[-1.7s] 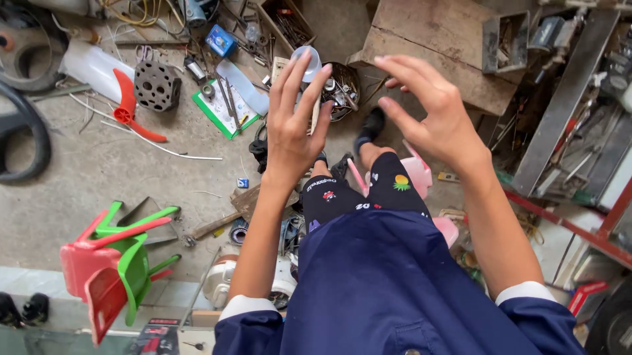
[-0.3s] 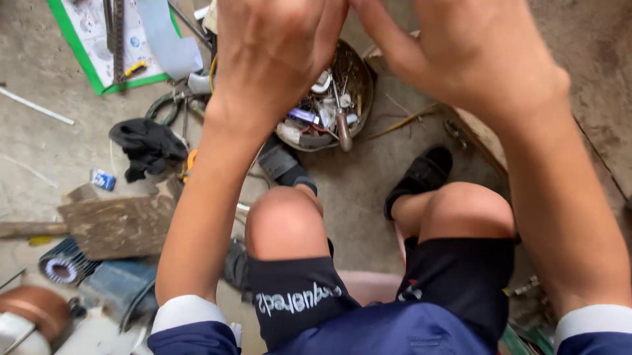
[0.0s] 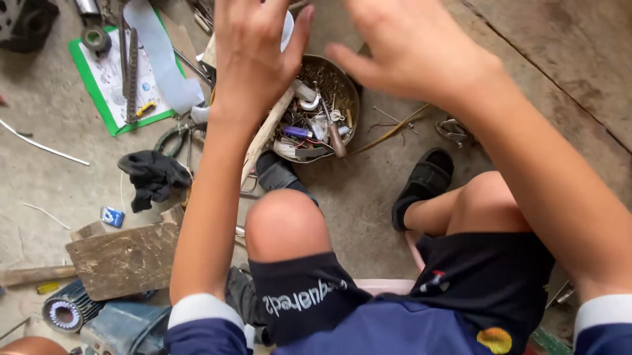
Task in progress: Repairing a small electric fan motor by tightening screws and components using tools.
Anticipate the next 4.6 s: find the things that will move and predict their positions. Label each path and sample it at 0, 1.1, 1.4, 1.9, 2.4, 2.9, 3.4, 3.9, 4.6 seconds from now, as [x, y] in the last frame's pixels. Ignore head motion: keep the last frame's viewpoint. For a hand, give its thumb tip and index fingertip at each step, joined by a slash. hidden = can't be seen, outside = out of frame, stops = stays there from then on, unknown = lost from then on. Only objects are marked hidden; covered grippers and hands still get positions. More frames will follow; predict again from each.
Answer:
translucent plastic cup: [286, 32] outside [337, 0] outside stops
wooden-handled screwdriver: [334, 133] [334, 133] [334, 133] [327, 122] [325, 84] outside outside outside outside
open metal box of screws: outside outside outside outside outside outside outside outside [612, 110]
left hand: [303, 13]/[290, 4] [348, 18]/[350, 15] [334, 34]/[337, 22] [337, 134]/[322, 136] [329, 103]/[315, 116] [620, 78]/[587, 68] [631, 97]/[613, 93] outside outside

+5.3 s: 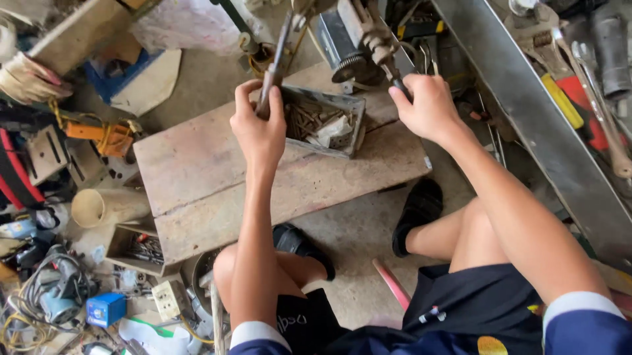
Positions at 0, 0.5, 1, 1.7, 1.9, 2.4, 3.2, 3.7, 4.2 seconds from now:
wooden-handled screwdriver: [273, 75] [276, 72] [271, 80] [73, 314] outside [219, 290] [236, 278] [236, 278] hidden
wooden-handled hammer: [215, 311] [215, 311] [215, 311] [215, 311] [215, 311] [215, 311] [219, 308] [146, 343] [23, 195]
winding machine crank with black handle: [399, 85] [393, 85] [384, 76] [279, 244] hidden hidden hidden hidden [391, 87]
left hand: [270, 86]/[261, 85] [279, 85]/[271, 89] [281, 91]/[270, 91] [157, 257]/[105, 263] [88, 307]/[59, 312] [237, 286]/[238, 290] [235, 327]/[234, 337] [198, 344]/[207, 344] [131, 226]/[152, 216]
right hand: [389, 90]/[403, 99] [383, 86]/[401, 93] [384, 82]/[386, 102] [167, 216]/[163, 204] [91, 297]/[101, 288] [228, 295]/[227, 287] [222, 303]/[216, 293] [188, 270]/[185, 265] [376, 91]/[401, 90]

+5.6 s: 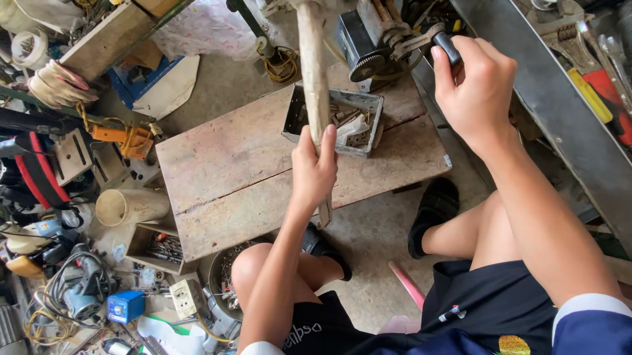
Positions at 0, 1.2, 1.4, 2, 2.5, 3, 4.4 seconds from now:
wooden-handled hammer: [315, 89] [289, 68] [289, 66] [302, 73] [315, 103] [308, 109] [296, 95]
winding machine crank with black handle: [445, 47] [421, 85] [399, 96] [406, 95] [414, 89] [420, 86] [388, 68]
left hand: [331, 127]/[330, 141] [309, 101]/[315, 113] [309, 96]/[314, 106] [318, 100]/[323, 114] [334, 140]/[338, 155] [325, 130]/[327, 150] [316, 142]/[315, 159]
right hand: [439, 52]/[448, 59] [414, 95]/[428, 107] [395, 108]/[404, 124] [402, 101]/[413, 110] [406, 95]/[417, 105] [416, 90]/[425, 96] [430, 48]/[435, 33]

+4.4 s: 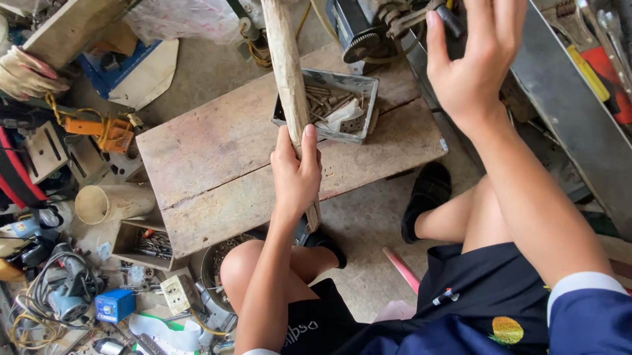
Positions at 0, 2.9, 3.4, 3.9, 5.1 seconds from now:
wooden-handled hammer: [288, 79] [254, 84] [268, 91] [244, 95] [194, 142]
left hand: [311, 128]/[311, 146] [279, 131]/[282, 145] [289, 138]/[290, 152] [273, 141]/[273, 156] [216, 164]/[195, 165]

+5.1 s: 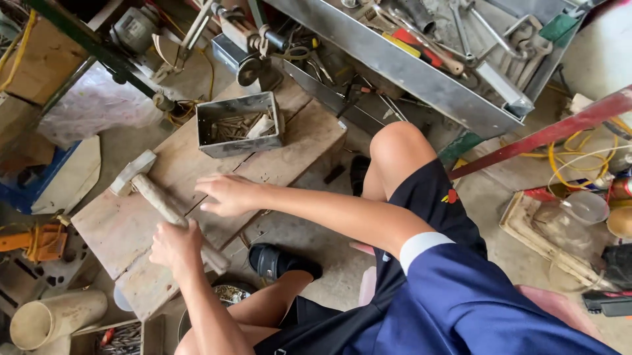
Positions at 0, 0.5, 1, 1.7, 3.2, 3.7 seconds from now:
wooden-handled hammer: [163, 205] [311, 243] hidden hidden hidden hidden
left hand: [190, 221]/[169, 229] [415, 174]/[427, 143] outside outside outside outside
right hand: [205, 211]/[199, 194] [412, 203]/[432, 168] outside outside outside outside

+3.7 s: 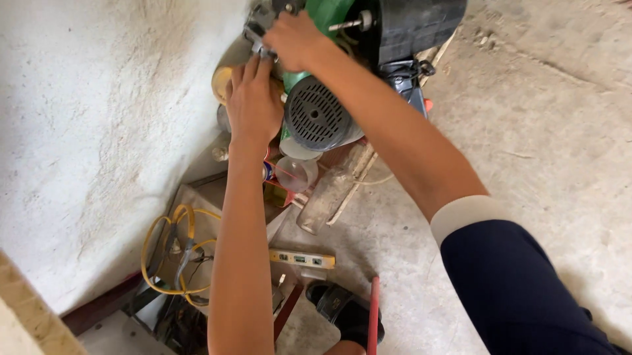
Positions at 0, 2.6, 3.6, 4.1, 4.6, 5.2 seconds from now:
small grey fan motor: [265, 27] outside outside outside hidden hidden
right hand: [286, 59]/[268, 45] outside outside outside unknown

